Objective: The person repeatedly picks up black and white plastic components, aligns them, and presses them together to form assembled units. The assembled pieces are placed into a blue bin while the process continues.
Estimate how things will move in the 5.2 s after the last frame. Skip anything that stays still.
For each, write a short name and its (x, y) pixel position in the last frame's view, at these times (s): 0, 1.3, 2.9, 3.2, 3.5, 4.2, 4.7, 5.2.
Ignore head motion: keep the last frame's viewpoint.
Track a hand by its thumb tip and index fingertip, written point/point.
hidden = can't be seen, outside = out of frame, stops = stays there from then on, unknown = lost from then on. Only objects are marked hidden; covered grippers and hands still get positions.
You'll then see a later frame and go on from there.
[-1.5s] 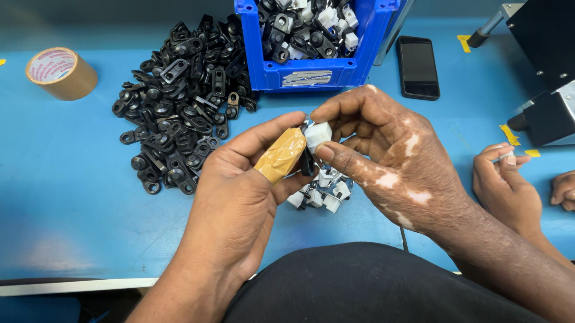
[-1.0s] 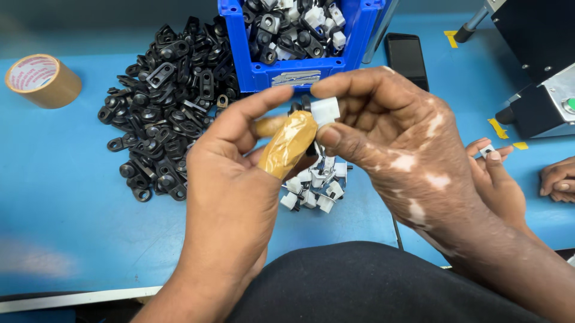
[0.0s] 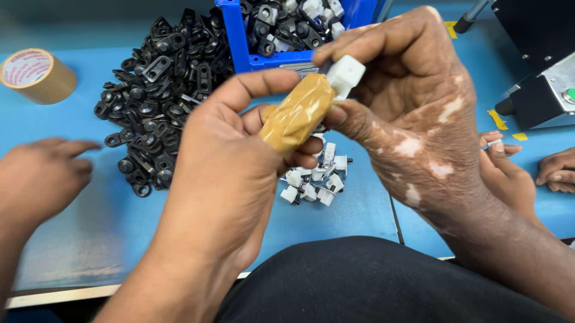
white plastic block with metal bracket: (345, 75) (347, 61) hidden hidden hidden hidden hidden hidden
white plastic block with metal bracket: hidden hidden hidden (175, 211) (175, 211) (217, 199) (229, 200) hidden
white plastic block with metal bracket: hidden hidden hidden (174, 230) (174, 230) (241, 230) (245, 219) hidden
bunch of white plastic blocks: (315, 177) (315, 177) (315, 177) (315, 177) (285, 138) (272, 156) (284, 163) (263, 162)
left hand: (304, 112)/(297, 74) (307, 42)/outside (234, 215)/(241, 190) (203, 230)/(160, 200) (198, 242)/(172, 211) (229, 232)/(216, 198) (231, 238)/(217, 190) (224, 194)/(216, 171)
right hand: (334, 107)/(362, 64) (317, 85)/(365, 28) unknown

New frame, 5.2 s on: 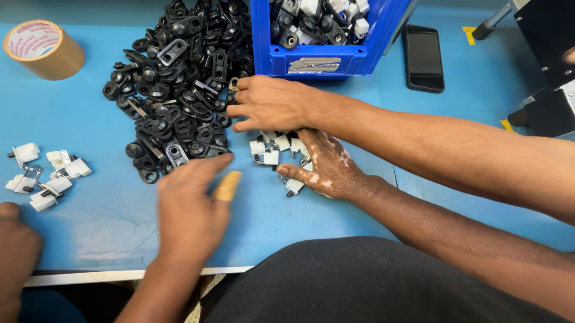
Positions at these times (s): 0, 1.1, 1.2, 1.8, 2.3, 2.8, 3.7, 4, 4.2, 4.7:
black oval plastic piece: hidden (227, 194) (230, 196) (259, 171) (301, 159) (300, 155) (280, 158) (281, 157) (285, 158) (287, 157)
white plastic block with metal bracket: hidden hidden hidden (315, 139) (337, 131) (326, 119) (309, 130) stops
bunch of white plastic blocks: (283, 153) (302, 155) stops
left hand: (236, 183)/(230, 158) (208, 214)/(219, 179) (211, 211)/(223, 179) (242, 172)/(260, 167) (278, 152)/(292, 149) (273, 155)/(286, 133) (259, 158)/(275, 135) (256, 160)/(273, 137) (261, 158)/(277, 136) (263, 161)/(279, 136)
right hand: (281, 171)/(295, 125) (276, 174)/(276, 154) (277, 176)/(280, 160) (321, 151)/(315, 139) (335, 146)/(334, 122) (328, 132)/(325, 108) (312, 143)/(310, 119) stops

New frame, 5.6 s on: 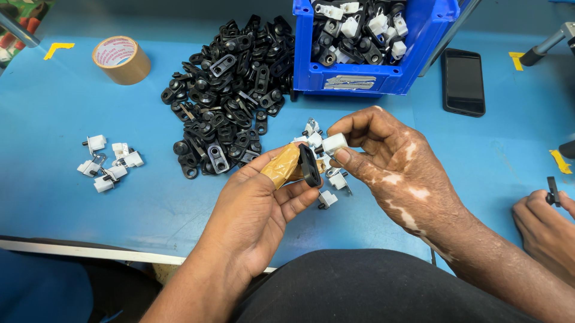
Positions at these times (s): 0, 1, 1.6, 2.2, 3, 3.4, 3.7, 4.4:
black oval plastic piece: (309, 165) (311, 165) (314, 164) (319, 163) (343, 154) (349, 123) (408, 135) (391, 140)
white plastic block with metal bracket: (333, 144) (334, 146) (336, 142) (344, 147) (366, 133) (379, 126) (408, 99) (426, 103)
left hand: (287, 166)/(302, 147) (290, 165)/(305, 149) (294, 164)/(309, 150) (298, 162)/(314, 149) (323, 145)/(340, 140) (335, 117)/(357, 127) (383, 123)/(389, 103) (396, 108)/(398, 87)
right hand: (337, 156)/(334, 134) (336, 158)/(333, 138) (338, 154)/(335, 133) (346, 159)/(344, 140) (369, 146)/(369, 119) (387, 137)/(386, 108) (409, 111)/(413, 81) (419, 127)/(445, 87)

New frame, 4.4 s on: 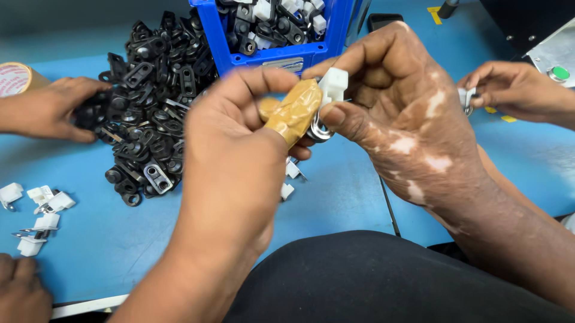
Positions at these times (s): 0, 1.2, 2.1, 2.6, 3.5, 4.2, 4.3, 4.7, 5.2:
black oval plastic piece: (311, 131) hidden (325, 69) (306, 112) hidden hidden hidden hidden hidden
white plastic block with metal bracket: (333, 87) (342, 68) (320, 104) (318, 118) hidden hidden hidden hidden hidden
black oval plastic piece: hidden hidden hidden hidden hidden (258, 163) (261, 156) (254, 126) (293, 124)
white plastic block with metal bracket: hidden hidden hidden hidden (256, 121) (297, 134) (301, 135) (286, 132) (290, 86)
left hand: (308, 97)/(306, 74) (298, 55)/(280, 9) (286, 116)/(297, 46) (251, 162)/(253, 149) (172, 178)/(170, 157) (244, 178)/(255, 143) (246, 165)/(260, 139) (246, 124)/(271, 133) (275, 125)/(274, 84)
right hand: (330, 114)/(349, 67) (313, 73)/(322, 45) (292, 149)/(345, 80) (326, 90)/(330, 58) (250, 132)/(251, 120) (295, 146)/(287, 131) (301, 139)/(290, 125) (294, 145)/(290, 114) (291, 99)/(290, 80)

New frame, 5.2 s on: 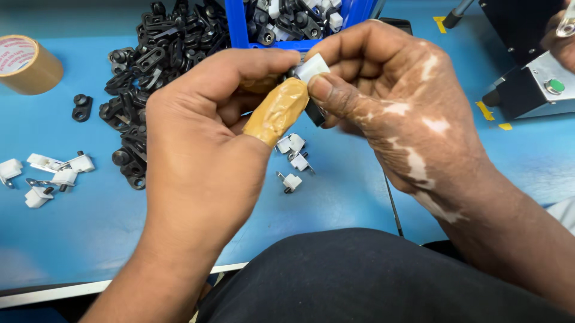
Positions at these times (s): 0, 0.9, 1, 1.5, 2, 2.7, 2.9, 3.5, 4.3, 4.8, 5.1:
black oval plastic piece: (312, 108) (314, 97) (317, 94) (316, 89) (316, 89) (305, 92) (311, 89) (304, 55) (306, 71) (306, 72) (310, 42)
white plastic block with metal bracket: (312, 69) (325, 59) (329, 68) (341, 69) (324, 53) (315, 45) (319, 29) (321, 13) (312, 13) (324, 7) (341, 10)
left hand: (295, 107)/(296, 66) (297, 70)/(294, 35) (289, 81)/(287, 56) (296, 76)/(316, 24) (294, 105)/(297, 41) (273, 68)/(288, 49) (296, 56)/(292, 16) (282, 32)/outside (278, 55)/(281, 29) (272, 77)/(269, 44) (296, 25)/(286, 0)
right hand: (312, 81)/(311, 63) (333, 86)/(338, 46) (328, 97)/(343, 47) (327, 104)/(362, 53) (326, 76)/(331, 47) (315, 62)/(316, 32) (302, 47)/(305, 19) (319, 50)/(331, 21) (308, 44)/(312, 13) (314, 53)/(336, 10) (323, 49)/outside

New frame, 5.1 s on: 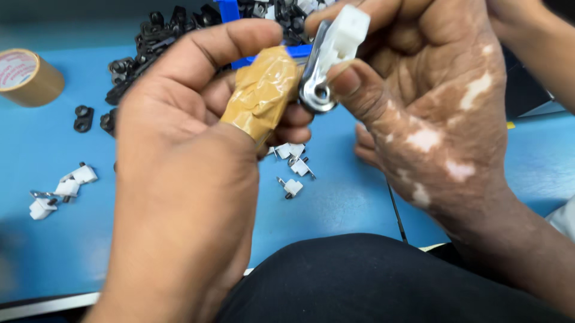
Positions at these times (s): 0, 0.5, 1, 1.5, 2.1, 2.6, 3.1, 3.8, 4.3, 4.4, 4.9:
black oval plastic piece: (314, 67) (330, 64) (327, 57) (324, 50) hidden hidden hidden hidden hidden hidden hidden
white plastic block with metal bracket: (343, 38) (378, 27) (363, 46) (342, 74) (318, 158) hidden hidden hidden hidden hidden hidden
black oval plastic piece: hidden hidden hidden hidden hidden (217, 129) (253, 147) (295, 117) (279, 129) (282, 107) hidden
left hand: (299, 53)/(289, 28) (301, 58)/(294, 38) (302, 54)/(292, 14) (295, 56)/(286, 27) (278, 160)/(279, 128) (220, 148)/(215, 126) (233, 152)/(241, 130) (276, 118)/(274, 79) (272, 91)/(268, 65) (272, 79)/(264, 47) (282, 85)/(274, 47)
right hand: (327, 76)/(355, 27) (346, 61)/(366, 13) (334, 60)/(348, 24) (332, 110)/(363, 66) (317, 177)/(327, 146) (323, 133)/(320, 111) (311, 141)/(306, 119) (300, 101)/(295, 75) (292, 115)/(315, 61) (302, 112)/(323, 58) (313, 82)/(332, 49)

